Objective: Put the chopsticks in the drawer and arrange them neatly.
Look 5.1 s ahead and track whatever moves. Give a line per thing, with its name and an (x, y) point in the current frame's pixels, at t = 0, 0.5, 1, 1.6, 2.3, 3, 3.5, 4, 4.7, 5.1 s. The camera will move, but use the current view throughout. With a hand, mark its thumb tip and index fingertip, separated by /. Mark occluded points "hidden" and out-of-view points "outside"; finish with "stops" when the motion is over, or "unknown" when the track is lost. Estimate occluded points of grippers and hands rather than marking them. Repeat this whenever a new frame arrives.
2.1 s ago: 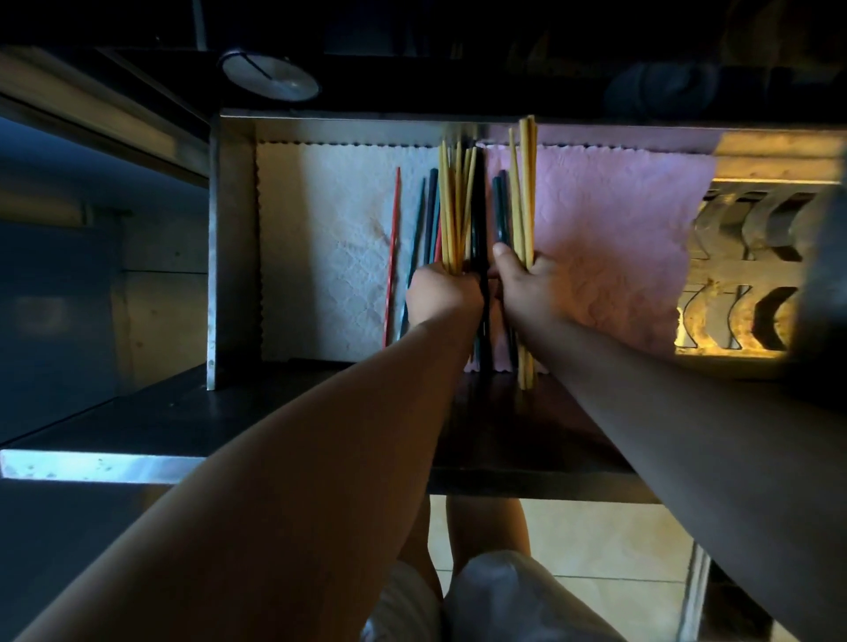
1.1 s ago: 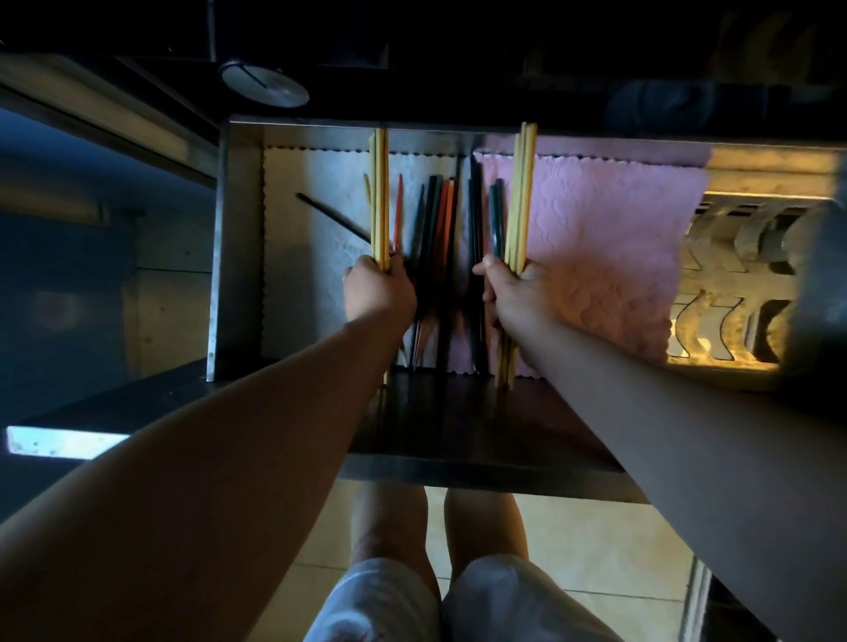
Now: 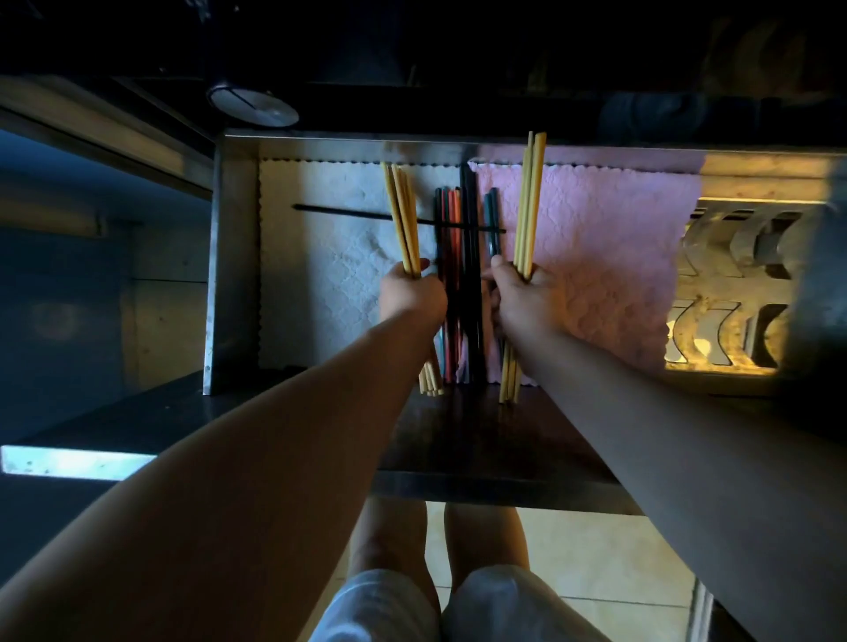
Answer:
bundle of bamboo chopsticks: (416, 278) (401, 267) (408, 255) (415, 282) (284, 271) (263, 266) (261, 267) (257, 261) (269, 263) (269, 263)
bundle of bamboo chopsticks: (523, 267) (527, 266) (535, 267) (523, 269) (359, 273) (313, 268) (314, 268) (314, 266) (320, 265) (321, 263)
black chopstick: (400, 218) (400, 218) (402, 227) (435, 233) (474, 241) stops
left hand: (429, 278)/(430, 262) (422, 262)/(417, 250) (421, 259)/(426, 230) (441, 269)/(444, 281) (309, 292)/(302, 271) (298, 334)/(294, 259) (305, 316)/(293, 267) (318, 299)/(317, 277) (330, 344)/(339, 260) (322, 340)/(316, 256)
right hand: (495, 255)/(485, 279) (495, 257)/(485, 281) (501, 254)/(489, 278) (491, 258)/(485, 286) (341, 270)/(358, 269) (357, 272)/(368, 249) (345, 278)/(347, 260) (373, 272)/(371, 263) (388, 285)/(380, 281) (368, 283)/(369, 273)

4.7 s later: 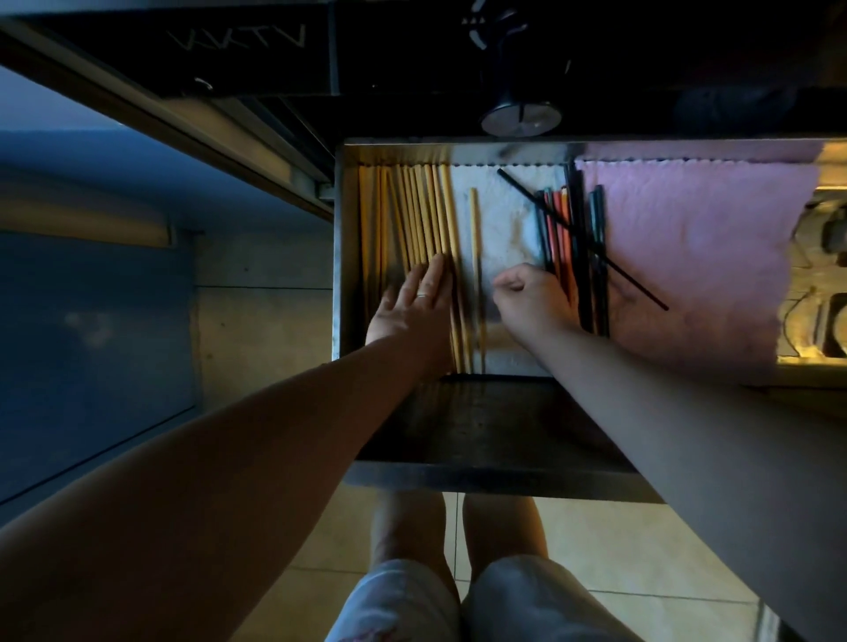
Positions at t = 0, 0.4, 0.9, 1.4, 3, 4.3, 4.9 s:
black chopstick: (582, 240) (582, 240) (582, 240) (582, 240) (582, 240) (593, 246) (606, 261)
left hand: (439, 346)/(447, 262) (430, 343)/(423, 259) (419, 352)/(414, 271) (433, 333)/(401, 255) (410, 344)/(425, 262) (530, 330)/(517, 303) (584, 310)/(573, 302)
right hand: (499, 286)/(488, 282) (478, 285)/(474, 274) (474, 287)/(472, 274) (476, 290)/(473, 277) (472, 283)/(458, 283) (594, 290)/(590, 275) (615, 292)/(635, 289)

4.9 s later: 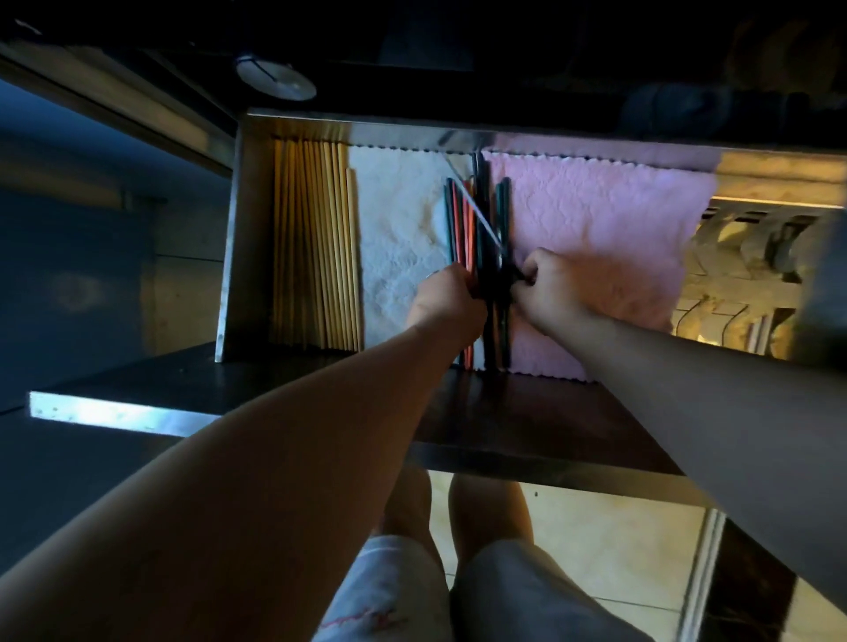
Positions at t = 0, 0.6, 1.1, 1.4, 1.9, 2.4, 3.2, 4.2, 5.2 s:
black chopstick: (503, 252) (570, 250) (509, 256) (502, 256) (516, 252) (544, 252) (471, 257) (377, 247) (361, 246)
black chopstick: hidden (483, 256) (416, 264) (418, 263) (434, 260) (475, 252) (398, 260) (365, 248) (357, 246)
left hand: (477, 298)/(472, 290) (490, 268)/(482, 274) (424, 269)/(434, 267) (425, 271)/(439, 271) (450, 268)/(457, 273) (501, 260)/(483, 264) (398, 251)/(413, 249) (353, 271)/(345, 257) (377, 294)/(397, 242)
right hand: (513, 283)/(524, 281) (548, 271)/(551, 301) (497, 275)/(492, 281) (479, 267)/(488, 261) (501, 259)/(502, 270) (540, 266)/(547, 283) (456, 249)/(442, 282) (374, 254)/(386, 245) (440, 265)/(434, 252)

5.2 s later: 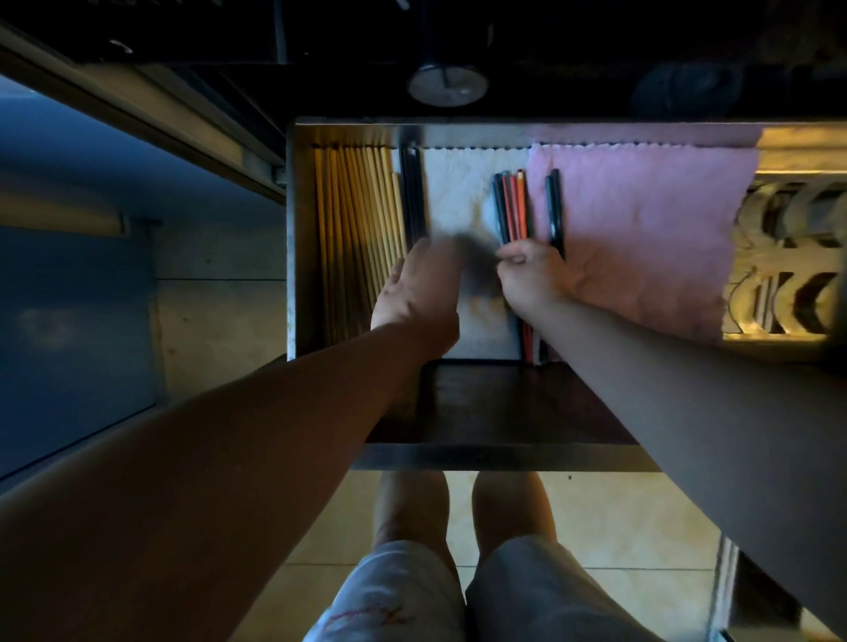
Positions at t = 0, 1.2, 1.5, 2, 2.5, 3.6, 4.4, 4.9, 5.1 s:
dark green chopsticks: (559, 261) (580, 261) (600, 252) (600, 259) (602, 262) (564, 277) (567, 266) (558, 259) (561, 259)
dark green chopsticks: (507, 265) (503, 266) (489, 271) (500, 260) (510, 257) (480, 270) (477, 265) (459, 272) (459, 273)
left hand: (442, 299)/(457, 243) (509, 277)/(502, 282) (495, 282)/(489, 277) (525, 270)/(514, 273) (532, 267)/(517, 272) (503, 274)/(498, 276) (502, 260)/(495, 267) (473, 278)/(476, 272) (476, 277)/(478, 274)
right hand: (501, 263)/(490, 251) (572, 269)/(578, 262) (587, 251)/(586, 243) (587, 259)/(596, 273) (587, 262)/(599, 273) (538, 286)/(532, 279) (541, 261)/(540, 277) (533, 260)/(540, 259) (535, 261)/(536, 261)

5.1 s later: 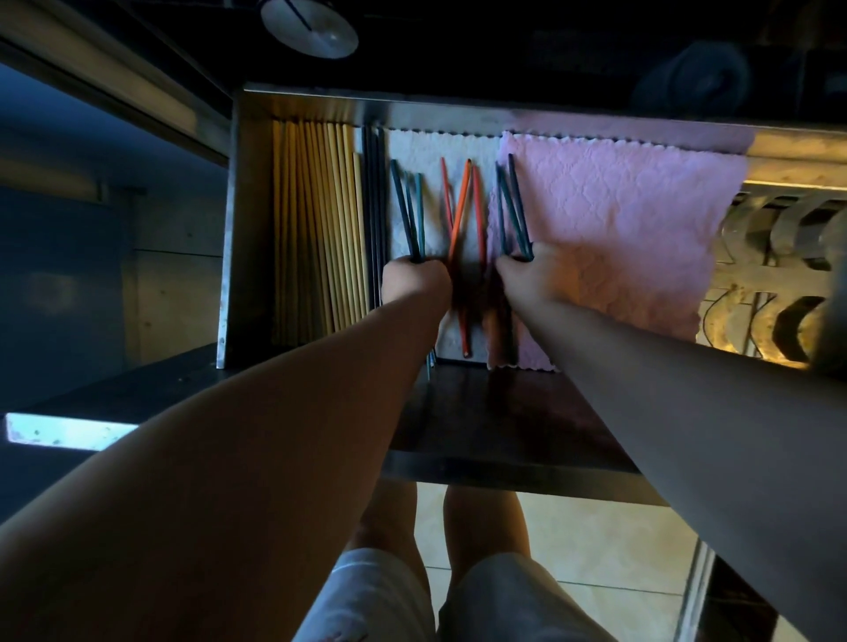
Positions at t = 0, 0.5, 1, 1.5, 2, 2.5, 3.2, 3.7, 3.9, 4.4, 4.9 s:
dark green chopsticks: (524, 258) (563, 242) (462, 251) (429, 256) (423, 257) (421, 254) stops
dark green chopsticks: (417, 265) (454, 263) (393, 257) (398, 250) (396, 252) (389, 249) (389, 253) (390, 251) (389, 250) (393, 253) (396, 256)
left hand: (432, 271)/(438, 268) (474, 260)/(483, 267) (419, 257)/(418, 262) (391, 293)/(393, 283) (370, 308)/(397, 236) (365, 312)/(400, 260) (372, 303)/(406, 243) (386, 307)/(427, 248) (380, 298)/(416, 245) (391, 304)/(421, 243) (458, 291)/(462, 270)
right hand: (496, 258)/(498, 259) (551, 242)/(554, 257) (436, 247)/(431, 249) (433, 270)/(440, 258) (425, 258)/(434, 253) (425, 251)/(423, 251) (423, 254)/(419, 251) (439, 253)/(437, 242) (437, 251)/(433, 240) (440, 275)/(429, 267) (503, 276)/(505, 271)

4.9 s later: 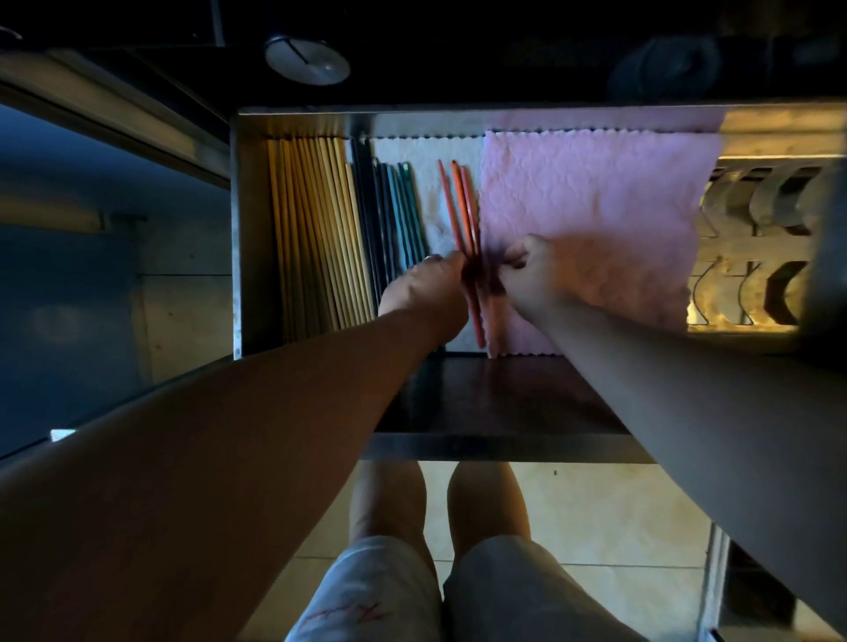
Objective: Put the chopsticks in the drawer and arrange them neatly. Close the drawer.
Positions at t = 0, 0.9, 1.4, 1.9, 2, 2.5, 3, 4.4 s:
red chopstick: (462, 255) (428, 257) (432, 255) (429, 262) (429, 262) (428, 261) (425, 261) (436, 222)
red chopstick: (479, 259) (479, 255) (472, 253) (444, 261) (444, 263) (439, 262) (431, 260) (443, 221)
orange chopstick: (472, 255) (472, 255) (469, 250) (466, 251) (466, 252) (460, 246) (448, 233) (448, 233)
stainless steel drawer: (561, 245) (561, 245) (561, 245) (561, 245) (561, 245) (561, 245) (561, 245) (692, 298)
left hand: (456, 285)/(459, 266) (442, 289)/(442, 279) (417, 288)/(429, 223) (399, 301)/(412, 228) (399, 298)/(412, 228) (411, 314)/(450, 256) (407, 309)/(432, 238) (566, 543)/(527, 419)
right hand: (498, 268)/(499, 263) (478, 250)/(485, 249) (461, 234)/(467, 234) (435, 241)/(444, 254) (447, 232)/(455, 233) (461, 243)/(466, 236) (465, 235)/(460, 237) (645, 514)/(650, 392)

